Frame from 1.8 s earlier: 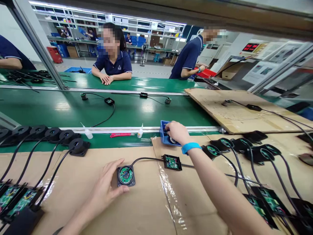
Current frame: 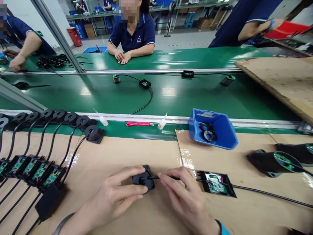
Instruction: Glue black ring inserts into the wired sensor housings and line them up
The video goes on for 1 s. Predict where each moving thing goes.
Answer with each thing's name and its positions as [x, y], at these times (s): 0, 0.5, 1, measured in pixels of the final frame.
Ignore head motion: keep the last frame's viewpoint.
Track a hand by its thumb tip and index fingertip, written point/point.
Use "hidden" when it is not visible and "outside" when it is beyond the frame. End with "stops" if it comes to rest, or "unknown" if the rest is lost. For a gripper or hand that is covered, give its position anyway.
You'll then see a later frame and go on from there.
left hand: [139, 192]/[148, 190] [139, 191]/[150, 189] [145, 199]/[146, 195]
right hand: [169, 177]/[160, 175] [171, 178]/[160, 176] [169, 187]/[158, 183]

